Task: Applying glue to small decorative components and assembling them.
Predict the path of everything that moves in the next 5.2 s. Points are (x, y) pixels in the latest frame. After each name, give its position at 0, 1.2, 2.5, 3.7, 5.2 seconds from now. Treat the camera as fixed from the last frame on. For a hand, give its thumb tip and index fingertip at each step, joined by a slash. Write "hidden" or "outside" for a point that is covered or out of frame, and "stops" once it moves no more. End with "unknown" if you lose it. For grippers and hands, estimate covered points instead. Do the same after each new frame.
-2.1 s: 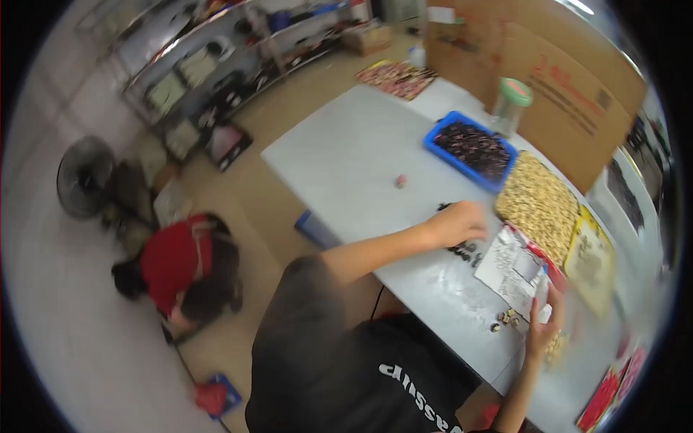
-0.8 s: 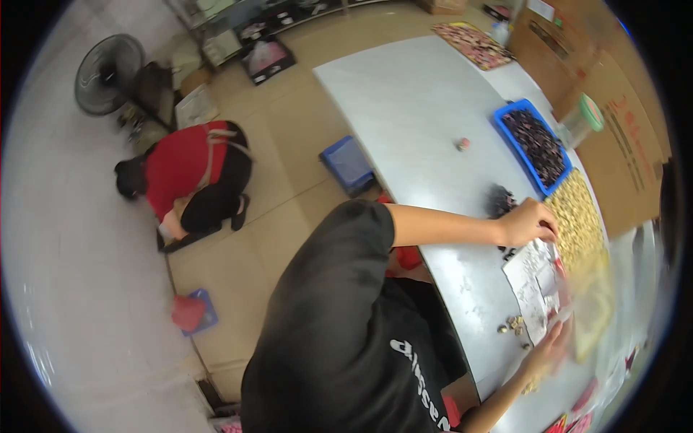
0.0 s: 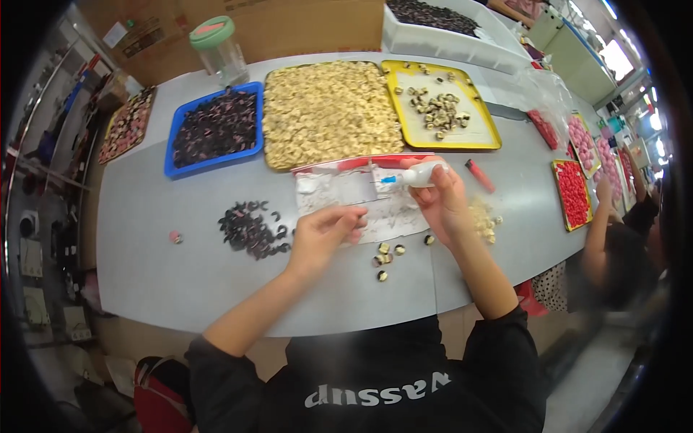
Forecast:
white glue bottle with blue nozzle: (420, 174) (406, 195) (406, 195) (406, 196) (383, 229)
small black curved piece: hidden (367, 241) (366, 240) (368, 240) (337, 232)
left hand: (354, 216)/(361, 210) (369, 257)/(371, 227) (371, 254)/(372, 228) (372, 255)/(374, 227) (345, 241)/(339, 217)
right hand: (438, 162)/(415, 164) (432, 181)/(409, 178) (425, 183)/(412, 179) (426, 183)/(415, 179) (400, 212)/(413, 191)

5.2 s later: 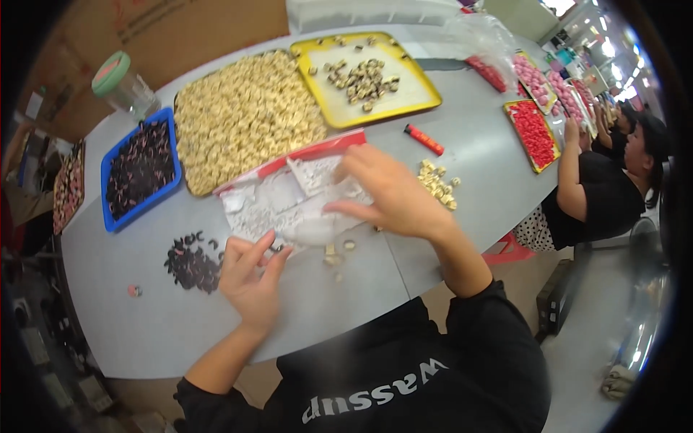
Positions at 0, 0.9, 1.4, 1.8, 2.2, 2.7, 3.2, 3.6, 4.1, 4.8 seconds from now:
small black curved piece: (276, 248) (274, 243) (276, 245) (286, 241) (287, 241) (288, 242) (286, 247) (286, 250) (288, 258) (294, 261)
small cream decorative block: hidden hidden hidden (318, 214) (310, 216) (306, 221) (301, 232) (299, 238) (296, 254) (299, 259)
right hand: (340, 208)/(348, 181) (397, 189)/(400, 181) (361, 196)/(359, 185) (322, 225)/(314, 212) (316, 224)/(306, 213) (314, 228)/(307, 218) (310, 236)/(303, 225) (309, 241)/(302, 227) (306, 258)/(299, 243) (311, 263)/(311, 236)

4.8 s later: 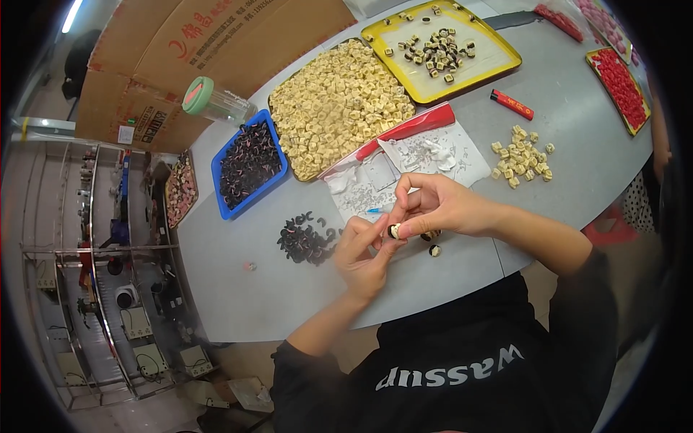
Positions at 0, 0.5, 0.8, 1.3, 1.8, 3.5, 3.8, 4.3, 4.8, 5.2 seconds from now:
small black curved piece: (391, 232) (396, 233) (399, 235) (409, 258) (415, 277) (401, 248) (398, 246) (404, 244) (414, 247) (411, 245)
small cream decorative block: (395, 231) (400, 234) (402, 237) (413, 259) (417, 279) (404, 244) (401, 242) (407, 241) (417, 244) (414, 243)
left hand: (403, 238)/(389, 216) (401, 239)/(391, 223) (401, 241)/(393, 227) (411, 259)/(403, 252) (427, 287)/(411, 276) (399, 256)/(413, 220) (398, 251)/(420, 224) (402, 246)/(420, 226) (410, 251)/(429, 233) (410, 249)/(429, 232)
right hand: (404, 234)/(406, 209) (408, 236)/(415, 203) (410, 244)/(419, 201) (421, 268)/(424, 216) (425, 286)/(425, 233) (410, 260)/(396, 240) (409, 255)/(396, 237) (411, 255)/(401, 234) (418, 258)/(409, 238) (410, 253)/(404, 233)

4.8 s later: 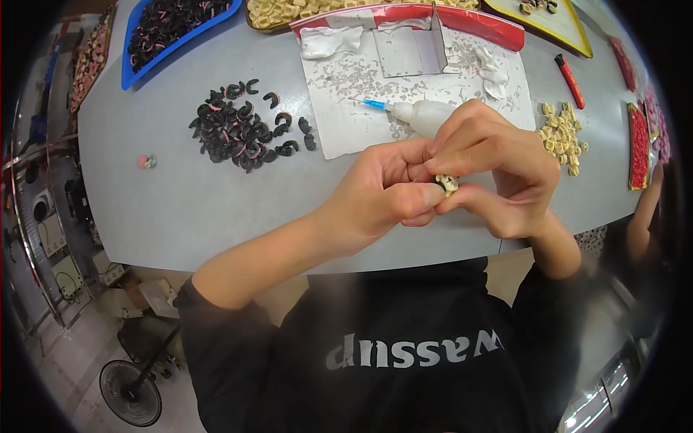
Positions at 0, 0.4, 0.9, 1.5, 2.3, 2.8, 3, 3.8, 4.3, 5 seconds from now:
small black curved piece: (441, 186) (439, 183) (399, 155) (403, 137) (397, 128) (404, 134) (406, 136) (409, 140) (481, 97) (494, 70)
small cream decorative block: (447, 184) (445, 182) (405, 152) (408, 136) (402, 128) (409, 132) (412, 134) (415, 137) (486, 97) (497, 67)
left hand: (436, 193)/(460, 171) (436, 190)/(458, 168) (408, 162)/(414, 133) (401, 141)/(409, 124) (380, 133)/(406, 117) (381, 130)/(409, 124) (393, 136)/(413, 123) (407, 144)/(423, 108) (397, 145)/(413, 121) unknown
right hand: (442, 206)/(445, 171) (438, 198)/(443, 161) (422, 174)/(412, 146) (421, 169)/(406, 137) (423, 167)/(406, 131) (421, 171)/(411, 135) (421, 169)/(413, 137) (424, 175)/(413, 142) (468, 120)/(478, 87) (485, 77)/(494, 53)

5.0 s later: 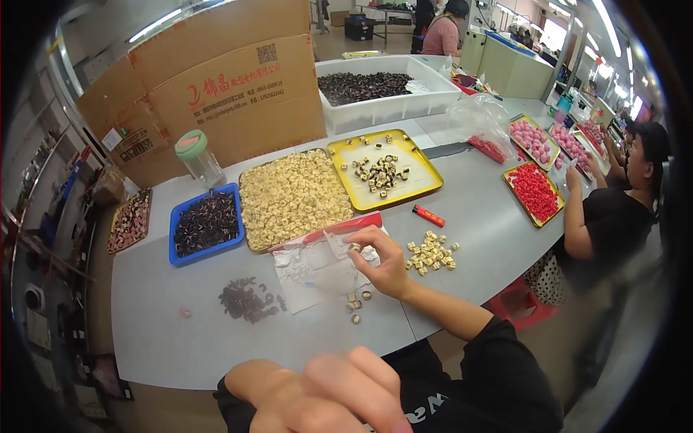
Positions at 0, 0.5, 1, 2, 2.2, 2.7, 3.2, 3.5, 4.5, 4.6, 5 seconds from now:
small black curved piece: (354, 249) (355, 247) (357, 247) (338, 280) (338, 282) (338, 286) (336, 290) (331, 292) (338, 317) (341, 313) (316, 312)
small cream decorative block: (355, 247) (356, 245) (358, 245) (338, 278) (338, 280) (337, 285) (336, 289) (334, 292) (342, 315) (343, 313) (319, 310)
left hand: outside outside outside (336, 288)/(338, 274) (332, 289)/(343, 279) (329, 289)/(343, 283) (333, 293)/(338, 289) (335, 302)/(325, 289) (348, 323)/(336, 309) (345, 324)/(334, 308) (317, 319)/(311, 307)
right hand: (353, 254)/(350, 242) (352, 253)/(350, 240) (352, 254)/(350, 241) (345, 285)/(334, 267) (343, 287)/(332, 273) (340, 292)/(333, 278) (340, 297)/(334, 285) (344, 301)/(333, 279) (346, 316)/(336, 292) (348, 314)/(337, 291) (340, 252)/(328, 267)

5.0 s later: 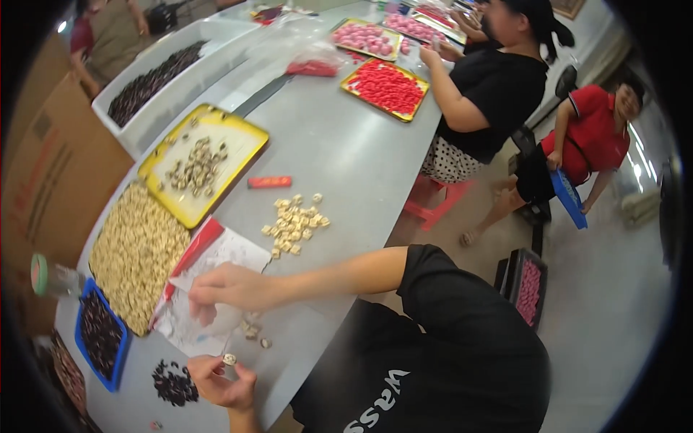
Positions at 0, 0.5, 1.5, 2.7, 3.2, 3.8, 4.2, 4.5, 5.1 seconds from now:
small black curved piece: (228, 362) (256, 330) hidden hidden hidden hidden hidden hidden hidden
small cream decorative block: (230, 358) (259, 327) hidden hidden hidden hidden hidden hidden hidden
left hand: (237, 366)/(219, 363) (265, 336)/(254, 327) (264, 337)/(255, 319) outside/(210, 410) outside/(224, 414) (239, 379)/(225, 373) (198, 377)/(190, 375) (195, 375)/(188, 378) (190, 372)/(186, 376)
right hand: (195, 299)/(199, 318) (216, 253)/(187, 314) (210, 228)/(166, 311) (228, 320)/(213, 315) (234, 321)/(208, 317) (222, 319)/(200, 302) (220, 324)/(200, 307) stops

